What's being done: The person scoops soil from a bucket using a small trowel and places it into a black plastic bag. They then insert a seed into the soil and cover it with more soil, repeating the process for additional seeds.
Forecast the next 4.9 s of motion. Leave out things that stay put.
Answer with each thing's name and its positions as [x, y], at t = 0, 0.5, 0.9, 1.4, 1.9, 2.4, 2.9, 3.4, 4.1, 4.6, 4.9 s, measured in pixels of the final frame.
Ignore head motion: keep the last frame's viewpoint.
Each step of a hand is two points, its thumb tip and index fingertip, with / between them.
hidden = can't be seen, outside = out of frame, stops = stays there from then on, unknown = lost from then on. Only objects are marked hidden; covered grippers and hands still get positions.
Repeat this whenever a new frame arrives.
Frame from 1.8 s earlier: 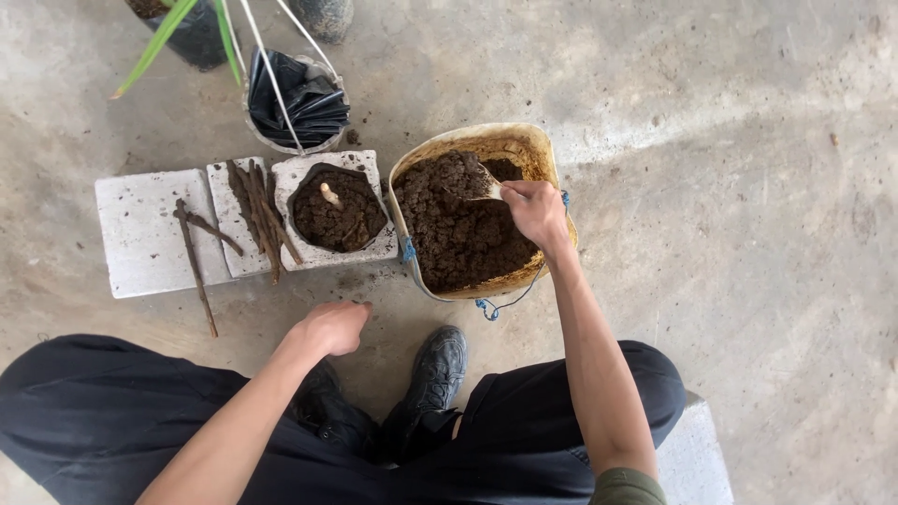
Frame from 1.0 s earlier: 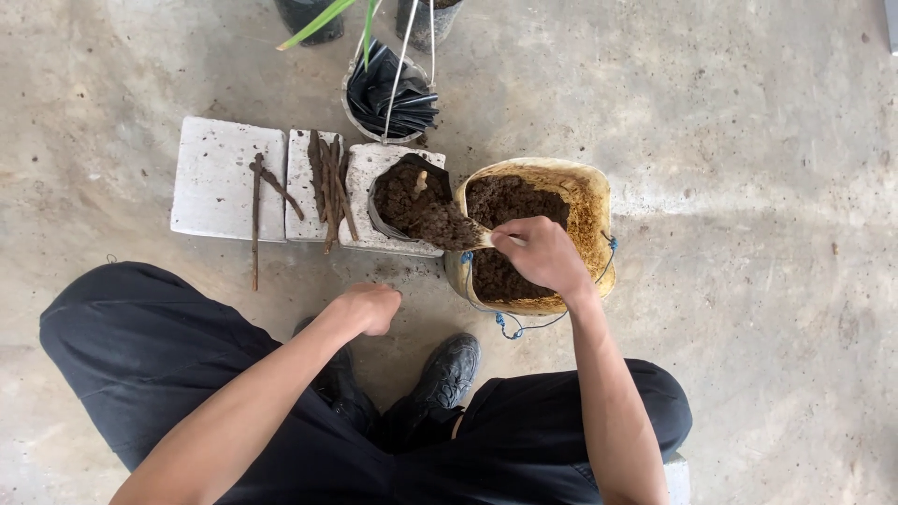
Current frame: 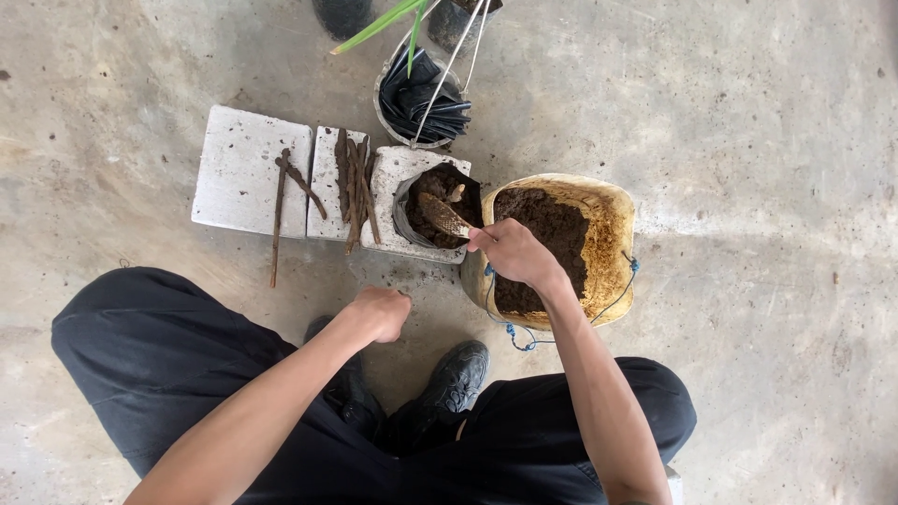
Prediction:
small white plastic trowel: [459, 226] [483, 236] [565, 231] [544, 235] [547, 234] [530, 233] [541, 231] [562, 221] [505, 237] [464, 227] [465, 225]
left hand: [389, 323]/[385, 328] [392, 326]/[388, 325] [403, 329]/[394, 317] [407, 330]/[401, 312] [410, 332]/[406, 307] [410, 331]/[403, 308] [413, 335]/[406, 307] [408, 331]/[402, 306] [414, 329]/[399, 321] stops
right hand: [478, 233]/[471, 257] [509, 245]/[503, 252] [585, 247]/[585, 247] [552, 250]/[553, 254] [552, 246]/[550, 247] [537, 243]/[534, 236] [551, 242]/[549, 235] [566, 236]/[567, 227] [526, 257]/[523, 235] [487, 237]/[488, 242] [489, 236]/[491, 247]

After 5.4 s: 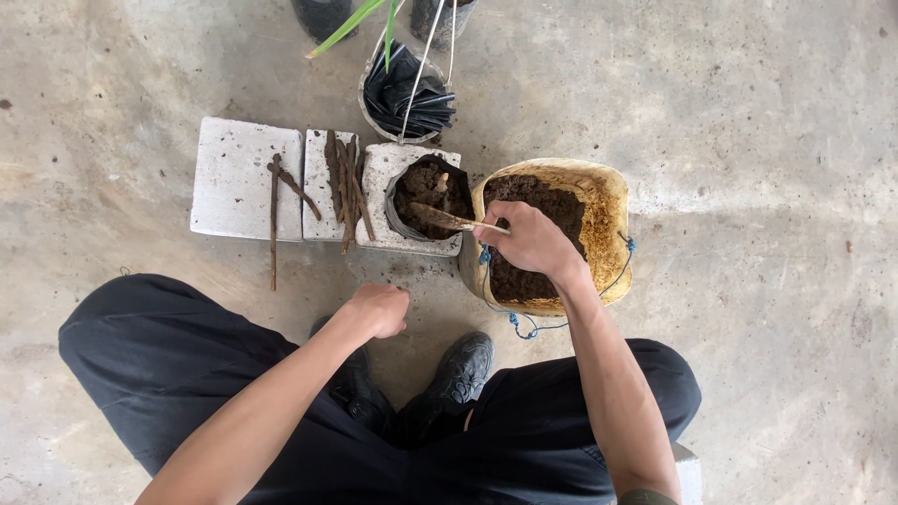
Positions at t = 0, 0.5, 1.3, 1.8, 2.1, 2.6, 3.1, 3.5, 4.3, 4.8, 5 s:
small white plastic trowel: [457, 222] [479, 221] [582, 219] [554, 223] [547, 223] [542, 225] [515, 217] [543, 211] [495, 208] [454, 193] [459, 198]
right hand: [483, 233]/[485, 238] [509, 236]/[511, 233] [589, 234]/[585, 231] [556, 237]/[548, 240] [549, 235]/[540, 241] [544, 232]/[536, 235] [523, 227]/[519, 222] [554, 219]/[551, 214] [512, 232]/[508, 215] [485, 240]/[470, 209] [484, 247]/[473, 215]

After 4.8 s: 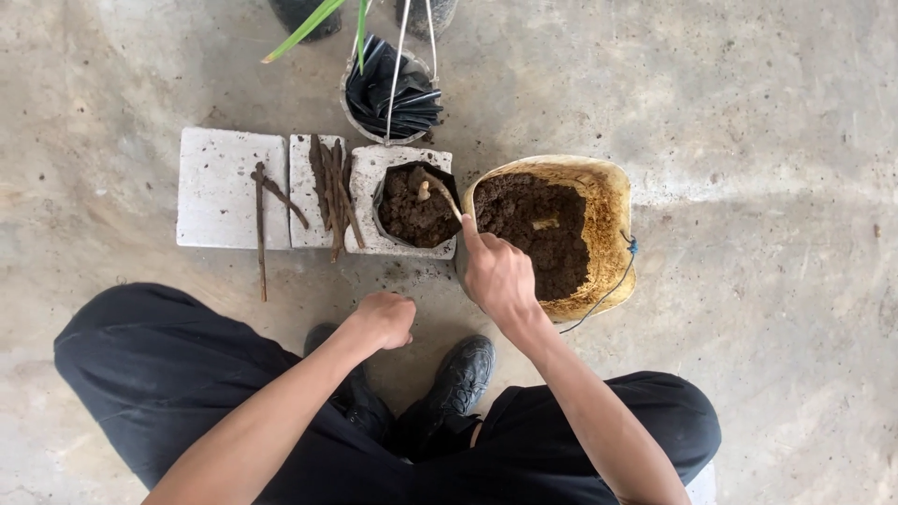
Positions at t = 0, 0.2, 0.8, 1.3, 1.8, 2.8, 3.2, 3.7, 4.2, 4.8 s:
small white plastic trowel: [449, 198] [454, 203] [459, 204] [464, 201] [466, 200] [475, 209] stops
long thin wooden stick: [261, 233] [261, 233] [261, 233] [275, 214] [287, 209] [411, 250] [411, 248] [412, 256] [411, 260] [416, 267]
left hand: [408, 340]/[400, 325] [407, 339]/[402, 323] [402, 331]/[391, 318] [276, 267]/[262, 262] [308, 263]/[303, 267] [370, 289]/[374, 306] [377, 293]/[377, 303] [384, 302]/[387, 308] [386, 309]/[389, 321] [384, 317]/[386, 334]
right hand: [481, 246]/[465, 214] [480, 253]/[469, 220] [479, 256]/[471, 223] [484, 252]/[479, 230] [482, 244]/[477, 224] [484, 246]/[479, 225] [487, 247]/[481, 225] [484, 255]/[476, 230] [481, 252]/[471, 228] [483, 252]/[479, 227]

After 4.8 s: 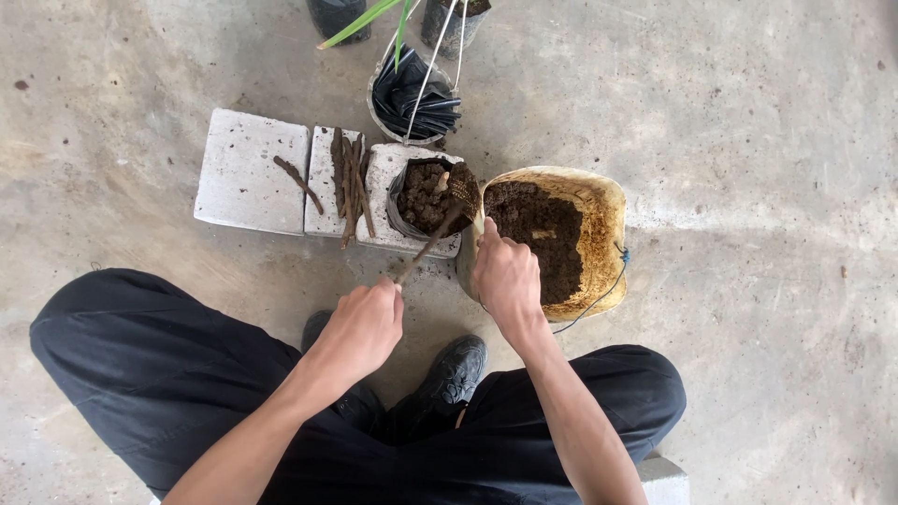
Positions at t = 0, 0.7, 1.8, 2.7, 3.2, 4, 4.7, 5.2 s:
long thin wooden stick: [427, 247] [434, 247] [436, 247] [444, 230] [434, 230] [439, 248] [447, 238] [449, 240]
left hand: [393, 293]/[391, 312] [406, 290]/[409, 305] [402, 299]/[402, 311] [411, 284]/[413, 296] [405, 294]/[404, 302] [413, 307]/[409, 312] [420, 296]/[417, 293] [420, 300]/[419, 300]
right hand: [486, 243]/[482, 222] [489, 243]/[483, 231] [485, 236]/[484, 232] [491, 233]/[488, 234] [499, 233]/[493, 231] [487, 231]/[488, 242] [489, 236]/[484, 242] [496, 233]/[491, 235]

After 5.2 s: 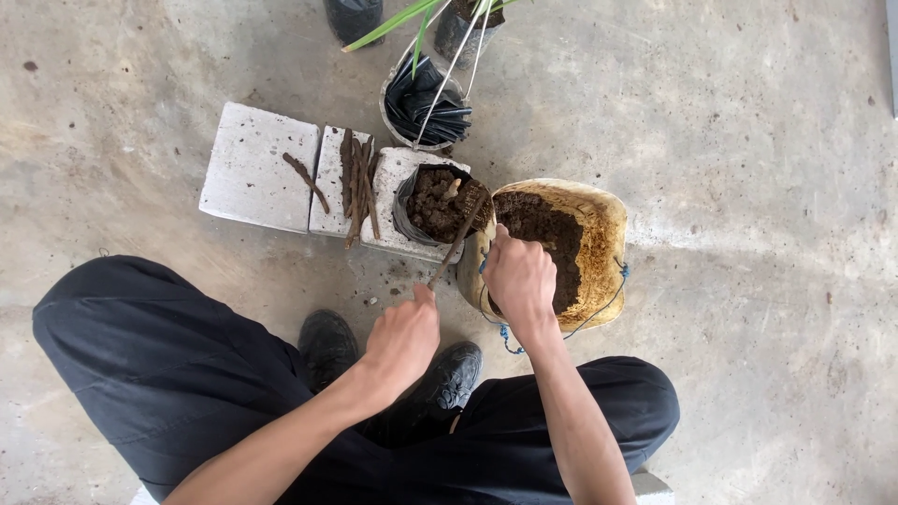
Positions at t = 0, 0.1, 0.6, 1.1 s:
long thin wooden stick: [455, 245] [447, 242] [436, 243] [422, 264]
left hand: [423, 303]/[421, 302] [420, 296]/[418, 296] [408, 297]/[405, 302] [385, 316]/[382, 324]
right hand: [500, 241]/[495, 242] [501, 243]/[495, 244] [506, 249]/[499, 236] [494, 258]/[485, 235]

